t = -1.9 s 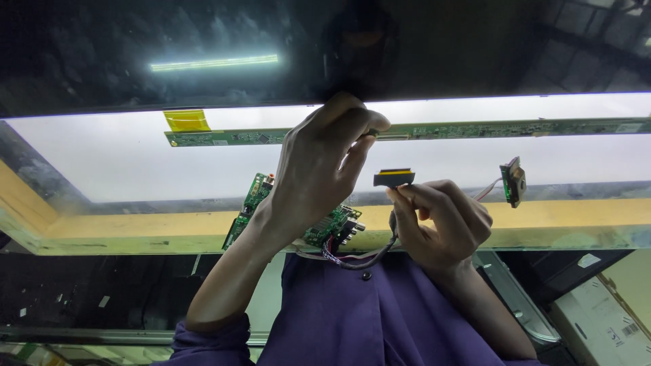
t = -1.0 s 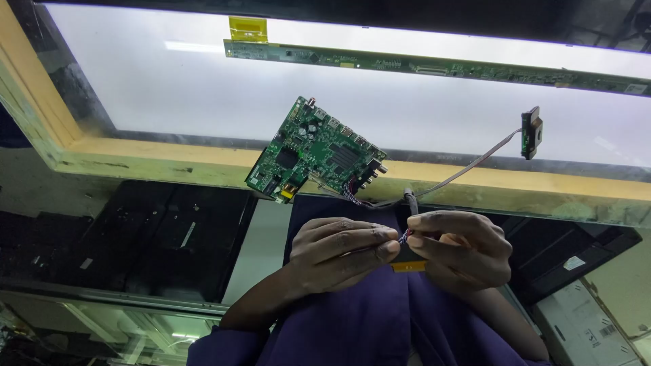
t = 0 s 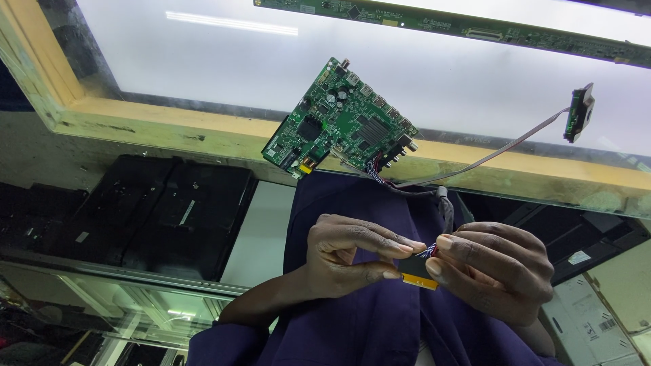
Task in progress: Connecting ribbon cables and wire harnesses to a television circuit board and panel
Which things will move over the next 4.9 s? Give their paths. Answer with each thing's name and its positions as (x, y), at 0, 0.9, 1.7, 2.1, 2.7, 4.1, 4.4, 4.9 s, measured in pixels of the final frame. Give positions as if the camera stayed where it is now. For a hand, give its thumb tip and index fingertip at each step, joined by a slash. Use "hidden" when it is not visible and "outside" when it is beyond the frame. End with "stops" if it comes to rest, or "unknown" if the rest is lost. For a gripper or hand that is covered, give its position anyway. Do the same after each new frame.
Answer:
wire harness with black and yellow connector: (417, 270) (412, 275) (403, 275) (401, 272) (406, 274) (413, 237) (410, 236) (410, 233)
left hand: (404, 280)/(406, 253) (399, 282)/(401, 259) (393, 277)/(397, 258) (388, 265)/(390, 259) (384, 267)/(391, 265) (393, 235)/(409, 235) (391, 232)/(407, 231) (402, 229)/(408, 232)
right hand: (426, 255)/(436, 261) (420, 259)/(432, 265) (410, 257)/(424, 259) (417, 288)/(411, 256) (416, 273)/(412, 260) (422, 233)/(426, 235) (424, 235)/(425, 238) (420, 229)/(423, 234)

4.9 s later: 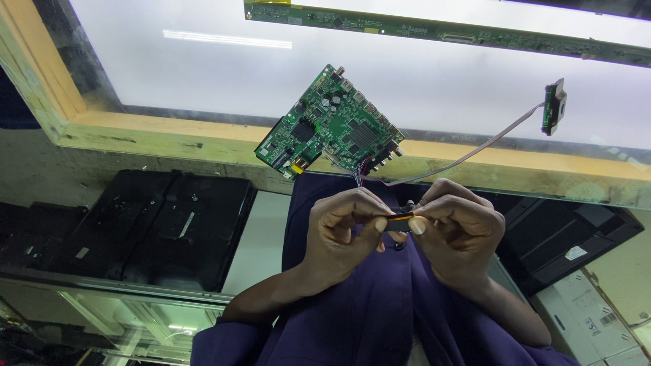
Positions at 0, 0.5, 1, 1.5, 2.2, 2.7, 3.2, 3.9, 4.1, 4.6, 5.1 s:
wire harness with black and yellow connector: (399, 222) (424, 189) (469, 89) (446, 60) (444, 57) (444, 54) (443, 54) (440, 58) (438, 62) (437, 63) (439, 58)
left hand: (391, 218)/(396, 220) (408, 184)/(413, 183) (459, 78)/(457, 84) (444, 19)/(447, 14) (439, 17)/(445, 11) (438, 16)/(443, 11) (436, 15)/(441, 12) (429, 22)/(437, 14) stops
right hand: (408, 218)/(412, 224) (418, 190)/(431, 183) (457, 101)/(472, 98) (449, 70)/(455, 72) (445, 69)/(455, 66) (445, 68)/(455, 61) (444, 66)/(454, 62) (437, 73)/(452, 62) (435, 79)/(450, 67) (432, 80)/(449, 71) (436, 74)/(451, 65)

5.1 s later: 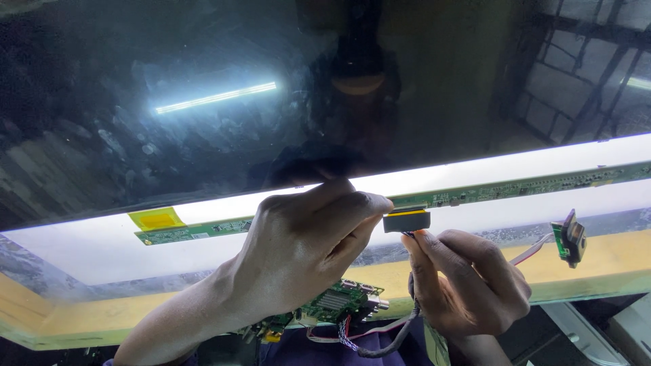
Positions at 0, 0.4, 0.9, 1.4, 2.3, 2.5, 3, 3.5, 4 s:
wire harness with black and yellow connector: (406, 220) (408, 221) (407, 221) (407, 221) (405, 222) (404, 222) (403, 225) (404, 227) (416, 258)
left hand: (375, 215)/(380, 215) (371, 218)/(390, 204) (379, 220)/(398, 197) (380, 218)/(400, 196) (380, 220)/(396, 198) (377, 219)/(395, 193) (374, 216)/(393, 197) (375, 212)/(392, 206) (384, 225)/(400, 218)
right hand: (408, 238)/(423, 233) (409, 237)/(422, 235) (409, 237)/(421, 234) (409, 236)/(420, 235) (406, 237)/(418, 238) (406, 237)/(417, 237) (407, 239)/(418, 239) (405, 241)/(415, 253) (424, 267)/(425, 280)

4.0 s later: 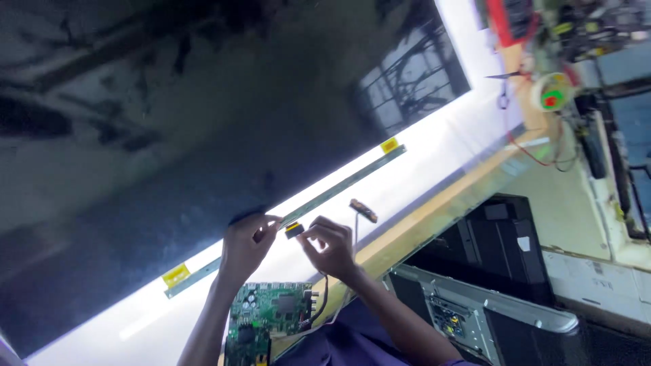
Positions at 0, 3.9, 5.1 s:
wire harness with black and yellow connector: (294, 230) hidden (376, 259)
right hand: (301, 234)/(303, 238) (373, 260)/(369, 259) (367, 263)/(373, 263)

